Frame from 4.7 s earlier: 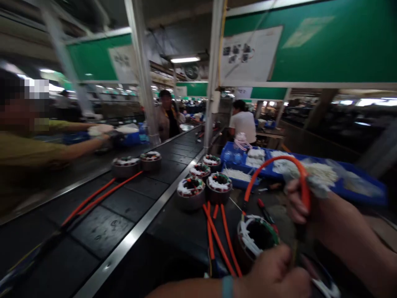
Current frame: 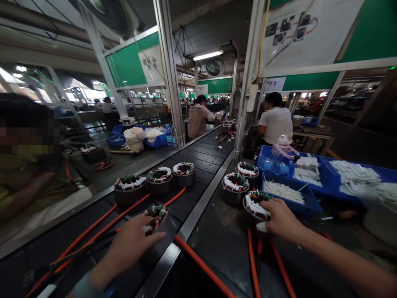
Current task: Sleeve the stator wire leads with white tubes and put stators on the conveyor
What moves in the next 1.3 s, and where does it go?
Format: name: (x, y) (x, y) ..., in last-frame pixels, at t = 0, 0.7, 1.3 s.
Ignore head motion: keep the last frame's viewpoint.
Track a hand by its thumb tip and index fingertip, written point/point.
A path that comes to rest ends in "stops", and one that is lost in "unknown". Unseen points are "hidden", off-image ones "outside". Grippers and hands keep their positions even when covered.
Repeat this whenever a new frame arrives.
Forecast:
wound stator with orange cable: (154, 220) (137, 222) hidden
wound stator with orange cable: (257, 208) (164, 192) (164, 192)
wound stator with orange cable: (235, 188) (235, 188) (231, 180)
left hand: (164, 231)/(158, 229) (157, 232)/(154, 213) (233, 195)/(227, 184)
right hand: (264, 223)/(265, 219) (210, 177)/(203, 166) (247, 179)/(245, 173)

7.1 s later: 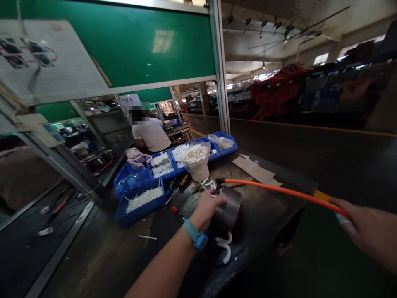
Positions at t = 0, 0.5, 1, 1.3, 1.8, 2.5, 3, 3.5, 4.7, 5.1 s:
stator with loose leads and orange cable: (222, 207) (146, 267) (139, 272) (143, 267) (141, 270) (136, 279) (138, 276) (139, 274) (138, 266) (133, 271)
thin white sleeve tube: hidden hidden hidden hidden hidden hidden hidden hidden (198, 155) (167, 222)
left hand: (230, 197)/(227, 196) (153, 293)/(159, 265) (153, 279)/(154, 268) (146, 274)/(153, 267) (148, 274)/(154, 262) (118, 260)/(129, 242) (141, 244)/(145, 243) (144, 243)/(146, 239) (151, 274)/(148, 266) outside/(147, 269)

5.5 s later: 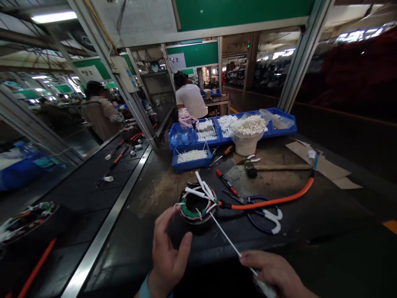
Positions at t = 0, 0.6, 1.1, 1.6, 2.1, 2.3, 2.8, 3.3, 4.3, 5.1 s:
stator with loose leads and orange cable: (197, 208) (199, 206) (200, 204) (199, 202) (196, 204) (195, 205) (196, 205) (199, 206) (190, 211) (190, 213)
thin white sleeve tube: (227, 238) (215, 219) (209, 222) (207, 232) (209, 233) hidden hidden hidden hidden hidden
left hand: (182, 232)/(171, 212) (206, 209)/(209, 205) (209, 209)/(216, 206) (209, 215)/(217, 212) (209, 218)/(209, 209) (208, 224)/(207, 207) (209, 219)/(205, 216) (181, 221)/(191, 206) (198, 230)/(197, 220) (192, 231)/(194, 220)
right hand: (269, 297)/(257, 286) (225, 229)/(221, 227) (216, 220)/(219, 213) (220, 228)/(224, 239) (199, 192)/(200, 198) (212, 210)/(202, 197) (203, 202)/(207, 206) (306, 198)/(297, 192) (245, 188)/(232, 179) (211, 225)/(204, 203)

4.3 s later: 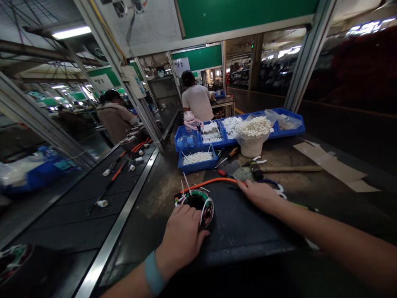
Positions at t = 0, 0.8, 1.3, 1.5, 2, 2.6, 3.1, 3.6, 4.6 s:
stator with loose leads and orange cable: (197, 213) (196, 216) (194, 216) (193, 216) (195, 211) (195, 212) (194, 213) (194, 216) (190, 224)
left hand: (205, 232)/(203, 222) (199, 232)/(200, 222) (192, 223)/(194, 227) (213, 245)/(204, 230) (204, 230)/(213, 221) (202, 224)/(208, 221) (197, 236)/(205, 222) (199, 237)/(198, 226) (189, 242)/(193, 215)
right hand: (251, 190)/(238, 181) (217, 227)/(210, 205) (219, 226)/(210, 217) (217, 221)/(210, 217) (213, 217)/(209, 214) (221, 218)/(209, 212) (212, 225)/(201, 216) (212, 223)/(200, 224) (214, 230)/(199, 217)

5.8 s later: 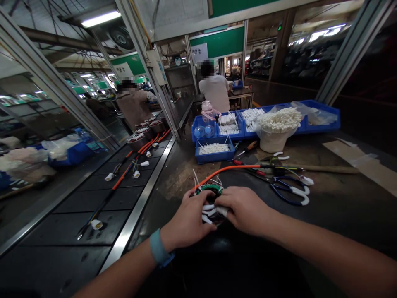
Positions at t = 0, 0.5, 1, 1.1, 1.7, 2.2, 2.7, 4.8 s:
left hand: (214, 226)/(217, 197) (215, 230)/(215, 201) (219, 227)/(212, 213) (219, 226)/(212, 213) (215, 238)/(213, 205) (206, 214)/(210, 201) (209, 213)/(214, 205) unknown
right hand: (224, 212)/(219, 213) (223, 209)/(214, 209) (213, 221)/(213, 224) (212, 222)/(211, 224) (222, 208)/(215, 209) (234, 221)/(217, 200) (231, 221)/(218, 218) (248, 143)/(249, 139)

